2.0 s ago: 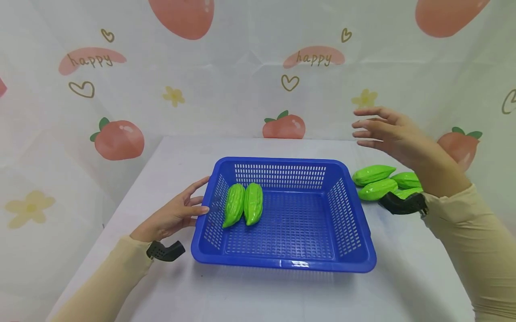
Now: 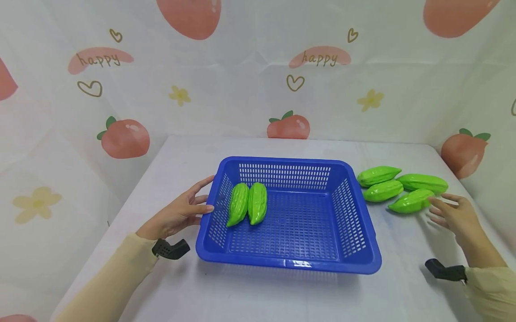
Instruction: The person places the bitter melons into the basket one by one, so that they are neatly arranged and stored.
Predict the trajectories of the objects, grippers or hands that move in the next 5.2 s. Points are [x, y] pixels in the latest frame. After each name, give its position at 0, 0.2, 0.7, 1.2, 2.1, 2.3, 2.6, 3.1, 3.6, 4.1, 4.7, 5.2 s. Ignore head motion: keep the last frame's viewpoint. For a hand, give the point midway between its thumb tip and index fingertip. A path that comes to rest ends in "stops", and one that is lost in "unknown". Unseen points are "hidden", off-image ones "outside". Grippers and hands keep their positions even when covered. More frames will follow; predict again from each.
green bitter melon: [412, 201] [412, 201] [411, 200] [410, 199] [415, 195] [415, 189] [416, 175] [398, 157] [365, 144] [327, 149] [294, 171] [284, 192]

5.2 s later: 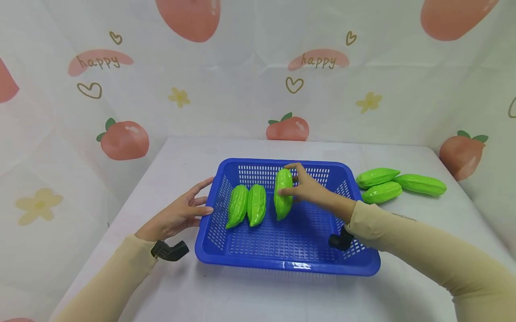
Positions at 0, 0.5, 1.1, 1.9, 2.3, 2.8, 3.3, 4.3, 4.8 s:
green bitter melon: [283, 193] [279, 203] [277, 206] stops
right hand: [280, 180] [276, 189] [275, 194] stops

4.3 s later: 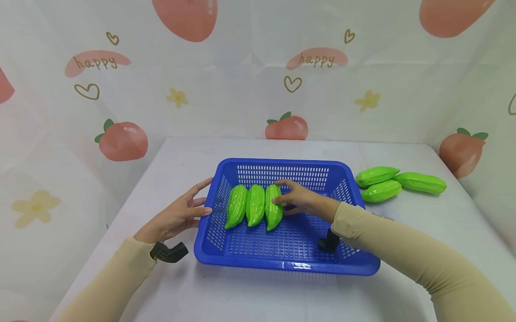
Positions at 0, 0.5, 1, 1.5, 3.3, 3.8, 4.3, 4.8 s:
right hand: [271, 193] [272, 193] [272, 191] [280, 176] [429, 159] unknown

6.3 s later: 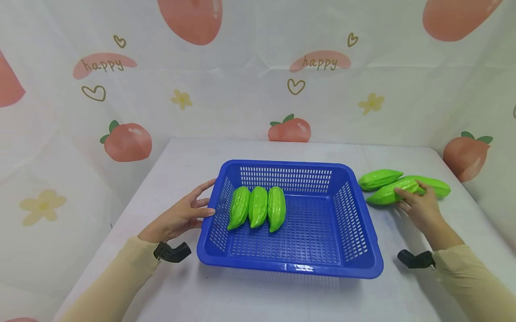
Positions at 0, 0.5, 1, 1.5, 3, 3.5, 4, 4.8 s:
green bitter melon: [393, 191] [397, 173] [402, 147] [369, 142] [300, 193] [299, 203] [298, 207] [295, 208]

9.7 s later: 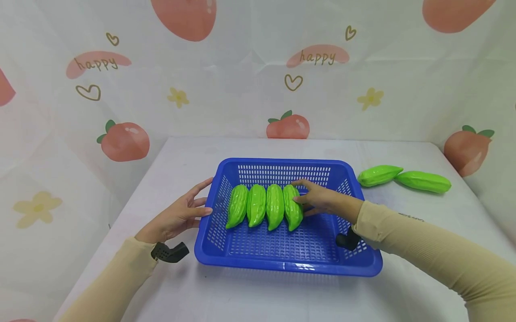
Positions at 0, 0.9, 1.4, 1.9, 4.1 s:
right hand: [291, 193] [291, 192] [292, 189] [297, 175] unknown

